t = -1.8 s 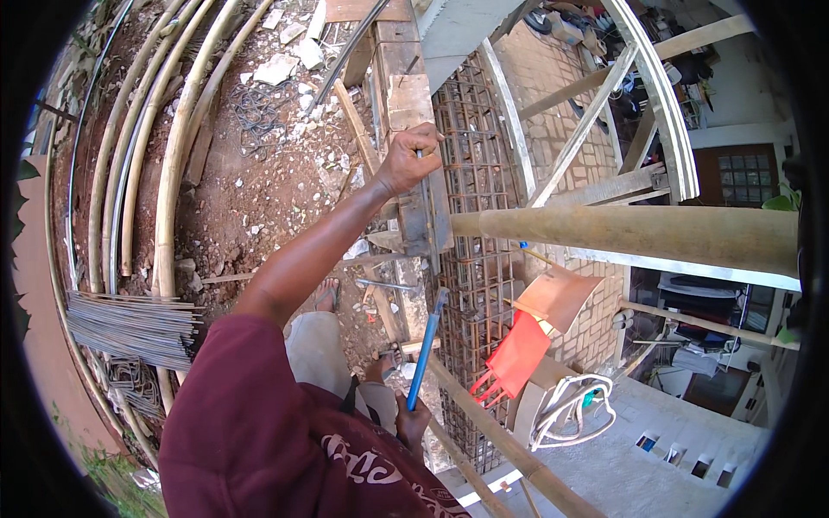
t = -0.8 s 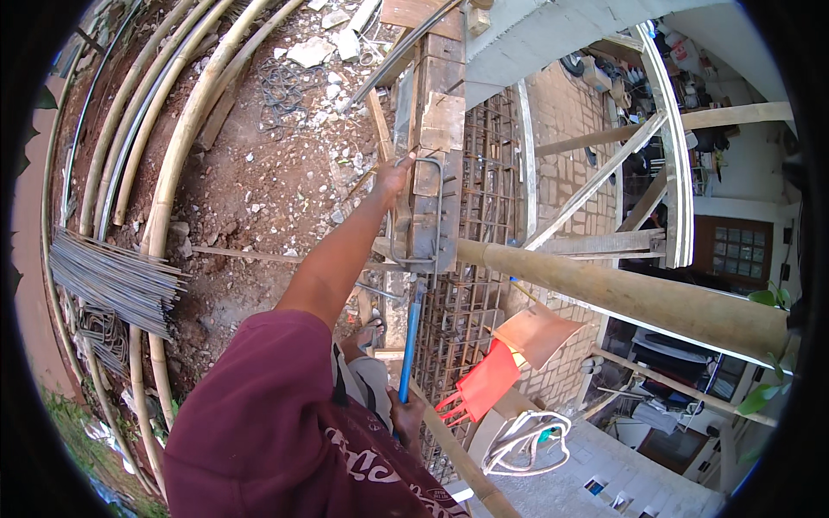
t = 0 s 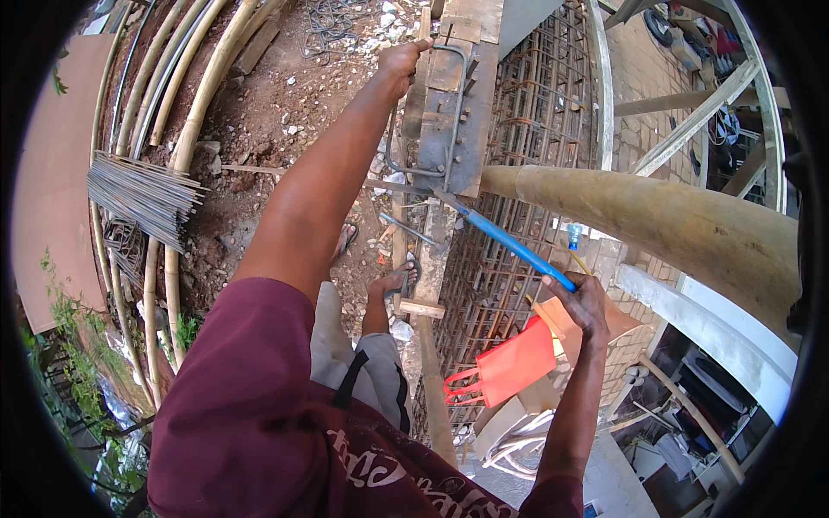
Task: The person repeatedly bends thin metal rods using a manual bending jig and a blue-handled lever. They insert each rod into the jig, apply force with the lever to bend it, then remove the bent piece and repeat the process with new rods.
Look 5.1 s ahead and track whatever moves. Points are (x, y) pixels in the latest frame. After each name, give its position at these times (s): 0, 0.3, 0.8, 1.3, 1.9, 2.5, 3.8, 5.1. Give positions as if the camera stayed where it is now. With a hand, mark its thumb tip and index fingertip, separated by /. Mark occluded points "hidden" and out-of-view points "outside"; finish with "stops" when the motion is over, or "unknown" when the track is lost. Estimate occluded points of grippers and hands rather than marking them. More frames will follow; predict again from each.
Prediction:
blue-handled bending lever: (508, 241) (494, 249) (490, 247) (437, 260) (427, 261) (386, 248) (404, 297) (437, 352)
thin metal rod: hidden hidden hidden hidden hidden hidden outside (449, 198)
left hand: (431, 41)/(421, 52) (429, 41)/(417, 53) (437, 42)/(420, 57) (447, 37)/(428, 45) (441, 37)/(417, 46) (439, 34)/(425, 46) outside (438, 306)/(442, 282)
right hand: (547, 283)/(563, 297) (522, 287)/(535, 299) (514, 291)/(533, 313) (428, 316)/(430, 340) (416, 326)/(421, 340) (358, 315)/(357, 320) (361, 329)/(354, 347) (415, 383)/(416, 392)

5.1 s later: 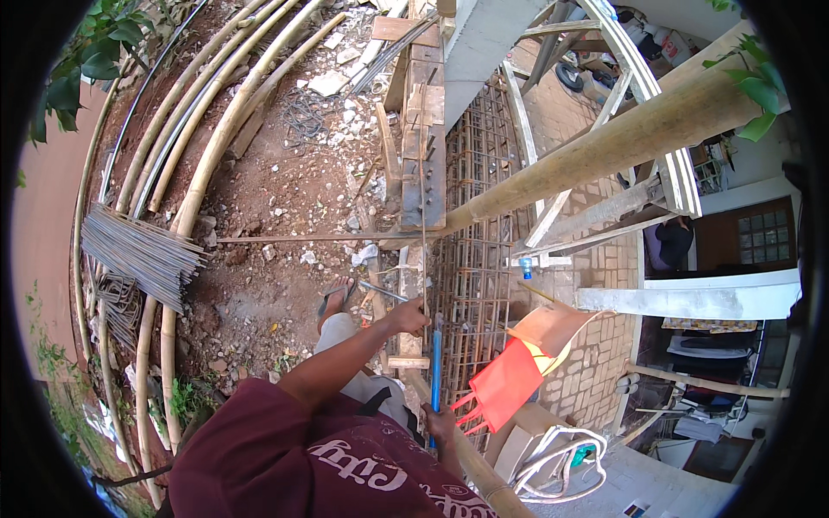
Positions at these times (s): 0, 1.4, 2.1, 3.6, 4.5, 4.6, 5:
blue-handled bending lever: (437, 372) (469, 247) (416, 279) (382, 284) (405, 289) (430, 295) (455, 232)
thin metal rod: (424, 240) (418, 238) (408, 225) (403, 218) (411, 212) (409, 209) (428, 160)
left hand: (431, 322)/(429, 307) (423, 331)/(409, 324) (342, 262)/(321, 279) (322, 216)/(306, 214) (334, 207)/(321, 199) (307, 198)/(296, 186) (332, 166)/(321, 164)
right hand: (423, 403)/(426, 413) (499, 263)/(513, 278) (419, 296)/(417, 321) (354, 306)/(350, 327) (382, 329)/(385, 337) (413, 327)/(418, 328) (422, 268)/(430, 258)

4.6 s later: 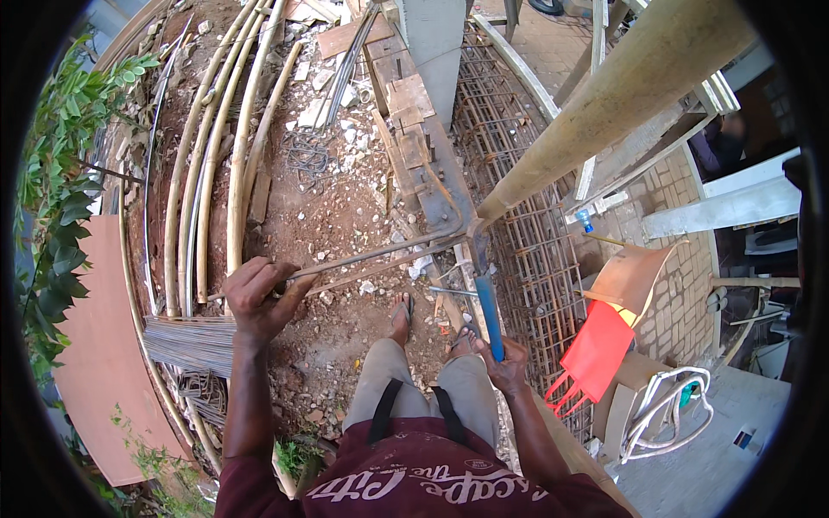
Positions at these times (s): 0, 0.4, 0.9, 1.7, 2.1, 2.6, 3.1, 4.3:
blue-handled bending lever: (487, 304) (491, 229) (482, 240) (519, 252) (515, 243) (516, 251) (470, 292) (445, 306)
thin metal rod: (421, 241) (426, 170) (443, 189) (440, 195) (440, 190) (443, 190) (441, 188) (430, 204)
left hand: (309, 276)/(292, 270) (328, 222)/(318, 222) (371, 210)/(354, 219) (364, 211)/(345, 224) (366, 206)/(343, 218) (419, 253)/(413, 255) (412, 280)/(405, 295) (400, 258)/(382, 229)
right hand: (479, 344)/(485, 342) (468, 283)/(474, 266) (470, 280)/(476, 283) (550, 263)/(572, 269) (548, 254)/(570, 260) (541, 267)/(564, 275) (472, 322)/(479, 349) (403, 355)/(409, 368)

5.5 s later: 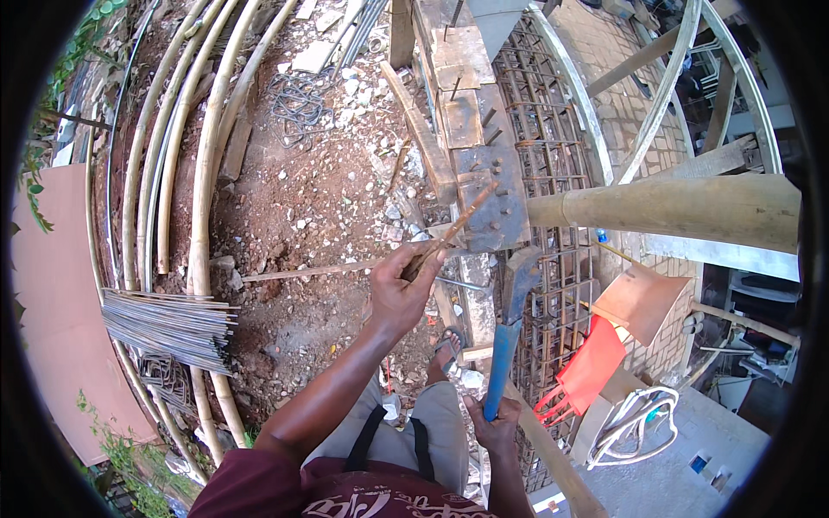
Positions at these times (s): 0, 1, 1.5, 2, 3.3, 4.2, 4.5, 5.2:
blue-handled bending lever: (504, 343) (538, 299) (552, 257) (544, 265) (502, 297) (432, 302) (442, 303) (509, 337)
thin metal rod: (453, 231) (460, 173) (451, 181) (451, 180) (443, 177) (449, 175) (452, 174) (466, 181)
left hand: (439, 255)/(437, 247) (429, 96)/(424, 119) (426, 92)/(420, 116) (425, 95)/(421, 111) (419, 88)/(412, 106) (418, 89)/(409, 109) (426, 99)/(424, 116) (399, 128)/(400, 163)
right hand: (463, 399)/(476, 415) (556, 347)/(561, 359) (597, 279)/(611, 284) (578, 294)/(596, 303) (514, 353)/(521, 367) (399, 352)/(400, 371) (413, 354)/(418, 374) (473, 387)/(474, 404)

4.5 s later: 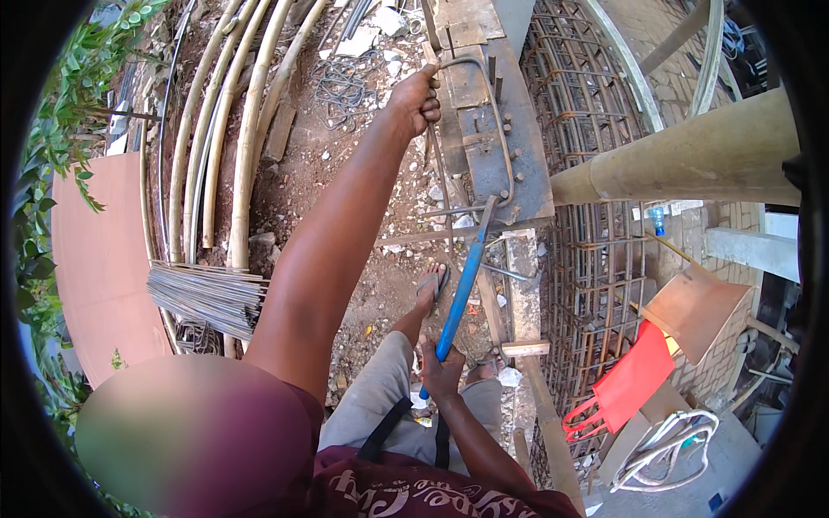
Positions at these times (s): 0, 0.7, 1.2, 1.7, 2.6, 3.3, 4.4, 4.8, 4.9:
blue-handled bending lever: (464, 287) (528, 334) (544, 331) (586, 273) (550, 285) (501, 297) (513, 350) (503, 358) (510, 356)
thin metal rod: (473, 142) (446, 133) (444, 185) (442, 176) (445, 169) (437, 171) (460, 183) (472, 130) (470, 136)
left hand: (436, 63)/(435, 81) (375, 86)/(371, 119) (358, 194)/(380, 222) (357, 169)/(371, 191) (377, 139)/(371, 160) (369, 140)/(360, 169) (402, 136)/(376, 161) (433, 73)/(420, 74) (447, 73)/(432, 71)
right hand: (425, 341)/(428, 363) (478, 387)/(477, 407) (506, 397)/(509, 412) (618, 319)/(630, 329) (557, 320)/(572, 350) (491, 368)/(496, 379) (462, 396)/(464, 417) (442, 395)/(442, 420) (445, 394)/(445, 420)

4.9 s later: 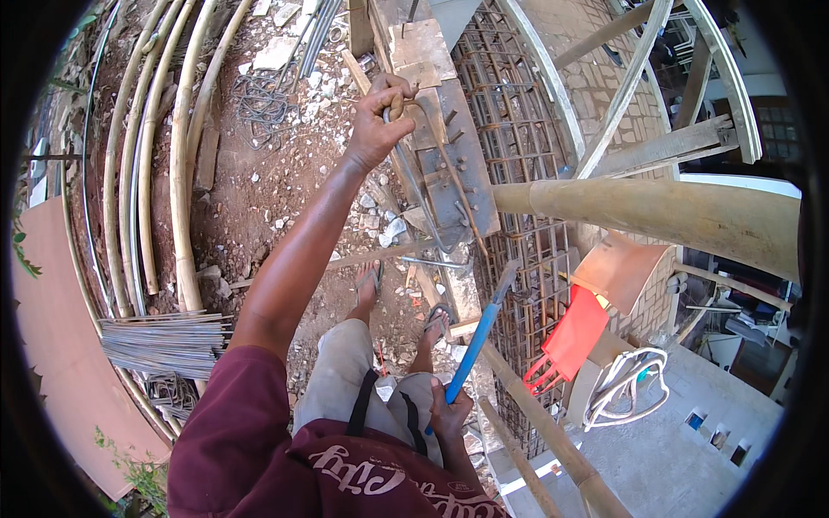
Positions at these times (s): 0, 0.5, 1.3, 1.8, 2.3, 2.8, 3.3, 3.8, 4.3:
blue-handled bending lever: (477, 339) (484, 319) (533, 245) (527, 249) (493, 285) (487, 290) (425, 304) (440, 298) (488, 303)
thin metal rod: (434, 177) (431, 177) (413, 165) (417, 165) (428, 159) (420, 159) (413, 168) (423, 171) (228, 77)
left hand: (412, 121)/(398, 118) (399, 108)/(397, 128) (393, 101)/(390, 114) (396, 98)/(392, 113) (401, 92)/(388, 108) (401, 93)/(390, 113) (394, 95)/(378, 120) (383, 107)/(391, 115) (159, 46)/(158, 64)
right hand: (434, 382)/(440, 402) (454, 369)/(462, 385) (570, 265)/(590, 264) (565, 270)/(583, 270) (504, 327)/(515, 349) (497, 346)/(507, 357) (416, 363)/(425, 376) (425, 348)/(430, 363) (463, 349)/(463, 366)

